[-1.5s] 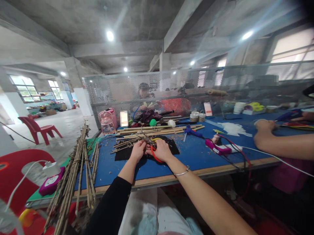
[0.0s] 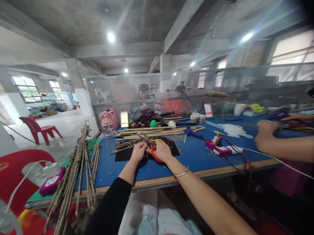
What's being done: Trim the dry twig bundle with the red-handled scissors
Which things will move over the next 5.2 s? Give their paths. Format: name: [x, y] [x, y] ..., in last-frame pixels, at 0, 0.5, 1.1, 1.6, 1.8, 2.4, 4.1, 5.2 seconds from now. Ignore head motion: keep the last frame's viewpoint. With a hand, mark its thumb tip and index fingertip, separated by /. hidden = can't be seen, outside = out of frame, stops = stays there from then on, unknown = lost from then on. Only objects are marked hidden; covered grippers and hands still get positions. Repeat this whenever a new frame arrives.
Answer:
red-handled scissors: [152, 147] [153, 148] [164, 154] [168, 150] [168, 150] [166, 151] [156, 140] [154, 145]
thin dry twig: hidden hidden hidden hidden hidden hidden [142, 135] [148, 143]
left hand: [148, 143]/[148, 148] [144, 144]/[147, 148] [152, 164]/[150, 161] [158, 155]/[156, 152] [159, 157]/[158, 156] [143, 149]/[144, 149] [143, 133]/[145, 136] [150, 142]/[149, 140]
right hand: [148, 150]/[155, 145] [149, 151]/[157, 149] [159, 156]/[166, 155] [163, 151]/[168, 153] [164, 151]/[168, 152] [162, 152]/[168, 153] [153, 140]/[157, 141] [150, 149]/[154, 143]

